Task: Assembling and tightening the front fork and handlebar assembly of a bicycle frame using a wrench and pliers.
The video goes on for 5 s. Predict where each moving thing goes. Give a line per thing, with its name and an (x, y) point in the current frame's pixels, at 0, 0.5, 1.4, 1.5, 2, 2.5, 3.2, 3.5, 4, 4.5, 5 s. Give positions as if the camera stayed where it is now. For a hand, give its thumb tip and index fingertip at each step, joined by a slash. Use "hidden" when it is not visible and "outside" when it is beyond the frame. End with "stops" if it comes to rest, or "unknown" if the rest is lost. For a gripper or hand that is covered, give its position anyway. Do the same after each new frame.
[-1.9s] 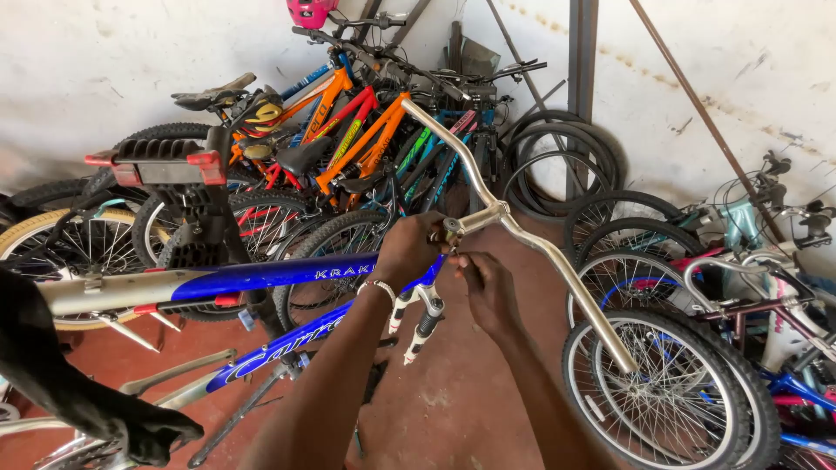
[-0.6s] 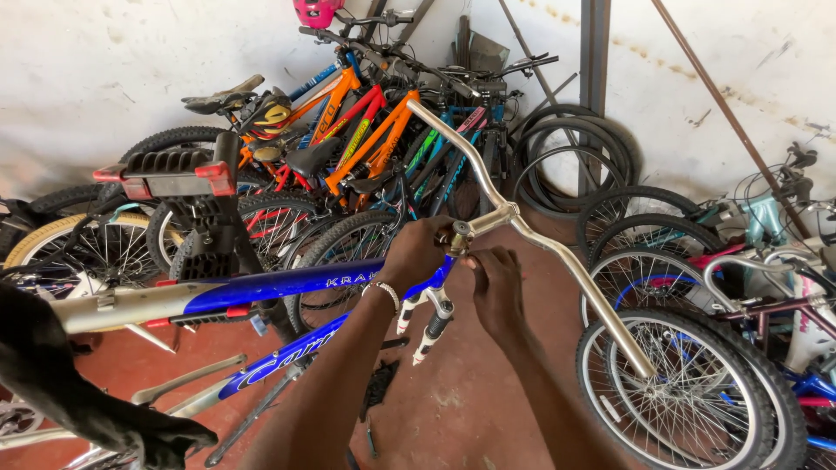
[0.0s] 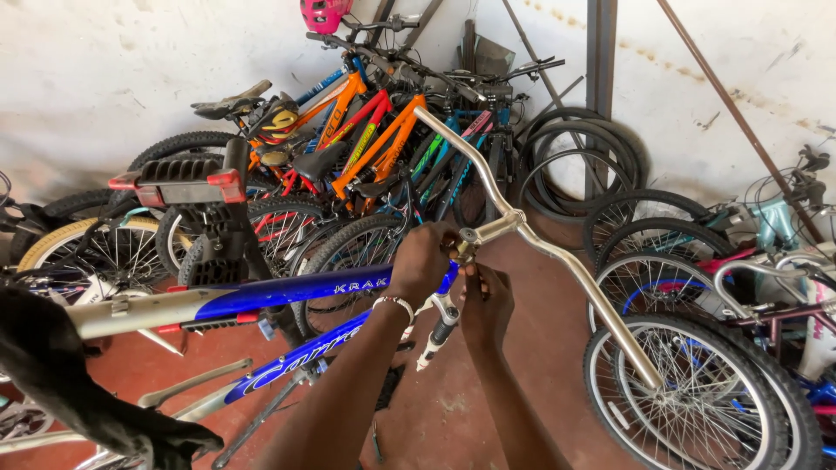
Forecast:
silver handlebar with stem and front fork: (513, 221) (513, 211) (521, 208) (522, 209) (527, 210) (531, 204) stops
small metal hex key: (469, 265) (494, 303) (480, 263) (481, 266) (482, 269) (487, 280) (482, 283) (486, 284) (484, 287) (483, 282) (492, 276)
left hand: (454, 251)/(456, 240) (450, 244)/(450, 239) (462, 241)/(459, 241) (462, 244)/(458, 247) (466, 261)/(467, 262) (482, 264)/(491, 270) (484, 261)/(481, 268) (483, 257)/(489, 264) (482, 257)/(482, 263) (484, 254)/(483, 268) (489, 256)/(494, 259)
right hand: (471, 268)/(465, 268) (486, 308)/(479, 295) (483, 305)/(479, 291) (485, 303)/(478, 290) (473, 311)/(471, 292) (512, 301)/(489, 308) (489, 309)/(476, 311) (499, 294)/(481, 300) (490, 291)/(474, 303) (489, 295)/(477, 299) (494, 286)/(474, 303)

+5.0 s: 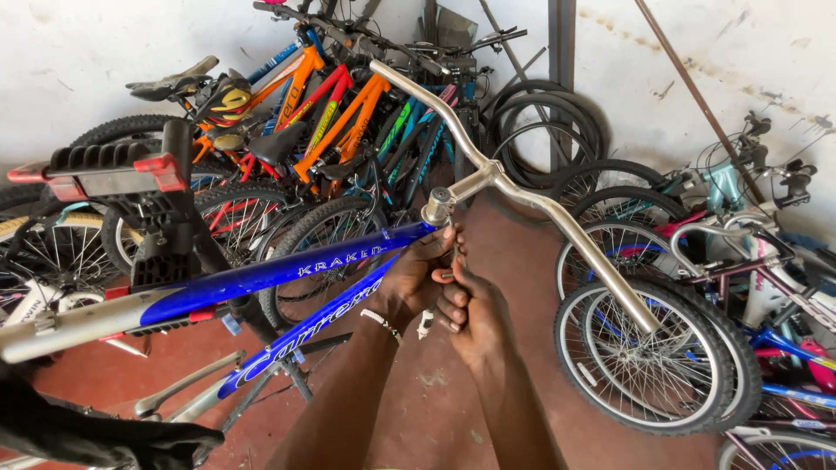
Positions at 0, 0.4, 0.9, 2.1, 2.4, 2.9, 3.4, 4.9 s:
silver handlebar with stem and front fork: (490, 172) (490, 172) (490, 172) (487, 191) (487, 191) (486, 191) (490, 193) (494, 170)
small metal hex key: (455, 251) (454, 252) (450, 257) (453, 240) (450, 236) (498, 229) (500, 226) (469, 220)
left hand: (451, 231)/(457, 233) (452, 233)/(454, 232) (457, 236)/(457, 248) (440, 222)/(445, 202) (440, 222)/(446, 202) (438, 224)/(447, 205) (445, 228)/(452, 207) (475, 172)/(479, 204)
right hand: (457, 261)/(437, 280) (461, 264)/(440, 275) (454, 278)/(444, 255) (446, 252)/(452, 247) (446, 245)/(453, 245) (448, 244)/(461, 248) (453, 243)/(458, 247) (458, 225)/(466, 244)

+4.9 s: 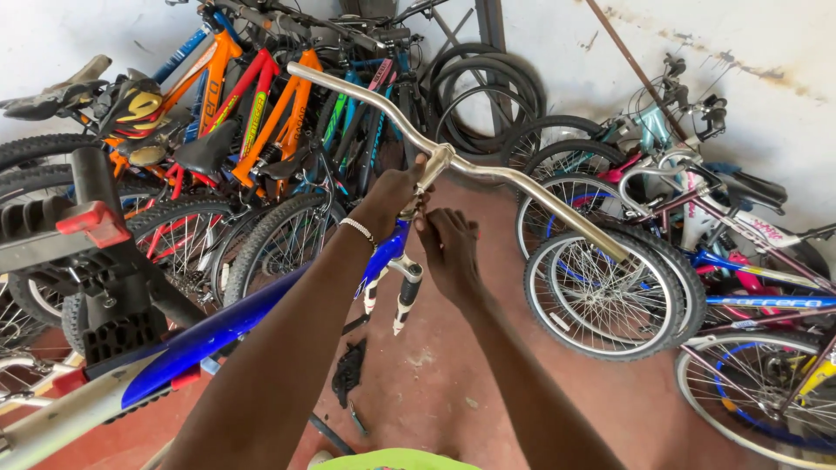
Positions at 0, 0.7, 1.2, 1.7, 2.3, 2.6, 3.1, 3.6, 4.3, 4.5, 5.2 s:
silver handlebar with stem and front fork: (441, 155) (451, 173) (453, 174) (450, 176) (450, 174) (450, 175) (451, 179) (450, 175) (452, 193) (452, 192) (457, 188)
small metal hex key: (423, 211) (436, 213) (484, 203) (470, 187) (483, 196) (431, 216) (428, 217) (428, 215) (471, 219) (468, 213) (479, 229)
left hand: (422, 157)/(431, 191) (431, 172)/(437, 205) (435, 176)/(434, 209) (433, 177)/(439, 206) (436, 185)/(436, 211) (434, 181)/(437, 208) (429, 188)/(433, 204) (430, 182)/(439, 199) (425, 213)/(433, 201) (430, 200)/(437, 212) (437, 191)/(443, 213)
right hand: (413, 219)/(424, 237) (428, 220)/(438, 223) (433, 226)/(437, 223) (441, 223)/(444, 223) (434, 220)/(447, 210) (414, 222)/(435, 235) (423, 216)/(421, 244) (415, 231)/(428, 243) (424, 244)/(426, 240) (423, 236)/(426, 236) (428, 234)/(430, 233)

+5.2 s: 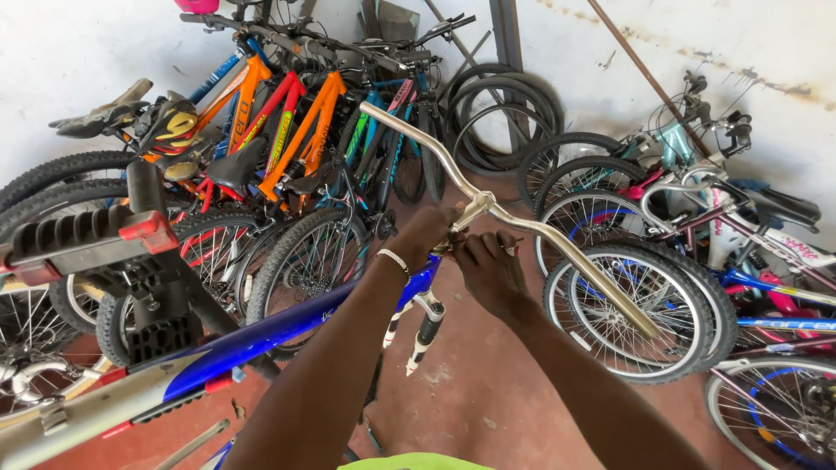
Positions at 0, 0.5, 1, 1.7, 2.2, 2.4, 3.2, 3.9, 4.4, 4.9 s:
silver handlebar with stem and front fork: (482, 202) (484, 201) (484, 202) (478, 198) (466, 196) (469, 196) (492, 192) stops
small metal hex key: (506, 243) (501, 234) (503, 226) (453, 244) (453, 267) (447, 253) hidden hidden hidden hidden
black cloth rag: hidden hidden hidden hidden hidden outside outside outside (76, 389) outside
left hand: (462, 206)/(467, 227) (462, 206)/(466, 227) (461, 211)/(465, 228) (471, 205)/(461, 227) (450, 191)/(449, 229) (439, 198)/(432, 213) outside outside outside outside
right hand: (455, 249)/(456, 247) (463, 245)/(455, 242) (457, 254)/(458, 246) (438, 247)/(450, 259) (441, 263)/(455, 285) (445, 258)/(449, 267) (394, 275)/(387, 298) (379, 283)/(372, 309) (233, 464)/(212, 456) outside

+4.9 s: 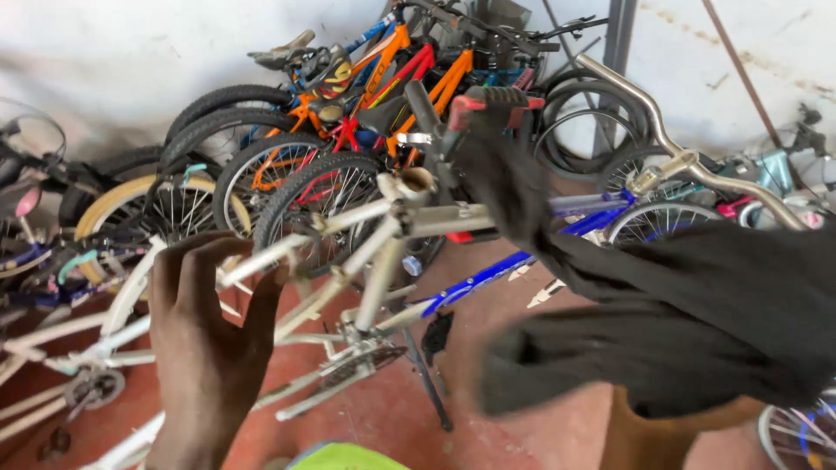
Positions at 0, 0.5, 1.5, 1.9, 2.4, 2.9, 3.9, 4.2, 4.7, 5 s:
small metal hex key: hidden hidden hidden hidden hidden (275, 339) (281, 358) (183, 385) (138, 320) outside
black cloth rag: (653, 300) (341, 288) (188, 428) (304, 298) (261, 289) (288, 335) (323, 331) (250, 372) (274, 294) (319, 295)
left hand: (286, 278)/(250, 251) (222, 282)/(240, 270) (245, 278)/(269, 269) (226, 267)/(258, 268) (218, 245)/(240, 271) (209, 255)/(234, 270) (221, 224)/(256, 233) (141, 210)/(198, 230) (22, 253)/(42, 232) outside
right hand: (667, 330)/(664, 303) (295, 297)/(342, 274) (144, 438)/(151, 436) (231, 295)/(269, 299) (190, 251)/(204, 279) (281, 298)/(290, 311) (299, 317)/(316, 323) (210, 337)/(216, 327) (143, 292)/(152, 285) outside

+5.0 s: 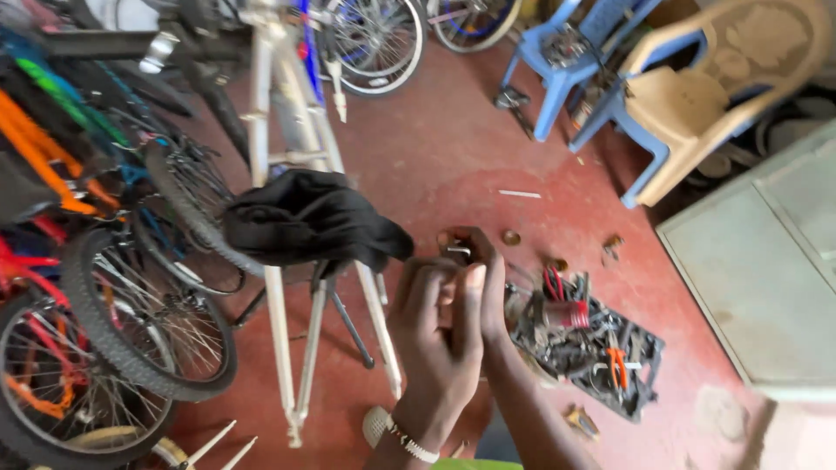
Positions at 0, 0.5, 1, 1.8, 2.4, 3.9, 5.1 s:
small metal hex key: (457, 249) (513, 299) (539, 323) (519, 318) (523, 320) hidden (520, 302)
red translucent plastic jar: (566, 315) (566, 315) (566, 315) (566, 315) (566, 315) (644, 310) (647, 311)
left hand: (473, 281)/(469, 281) (520, 287)/(530, 307) (518, 317)/(530, 320) (525, 317)/(528, 324) (530, 322)/(535, 324) (618, 315)/(613, 312) (530, 304)/(519, 302)
right hand: (449, 263)/(445, 243) (520, 299)/(517, 283) (563, 333)/(557, 333) (537, 326)/(535, 328) (535, 337)/(530, 341) (629, 307)/(683, 298) (545, 276)/(555, 271)

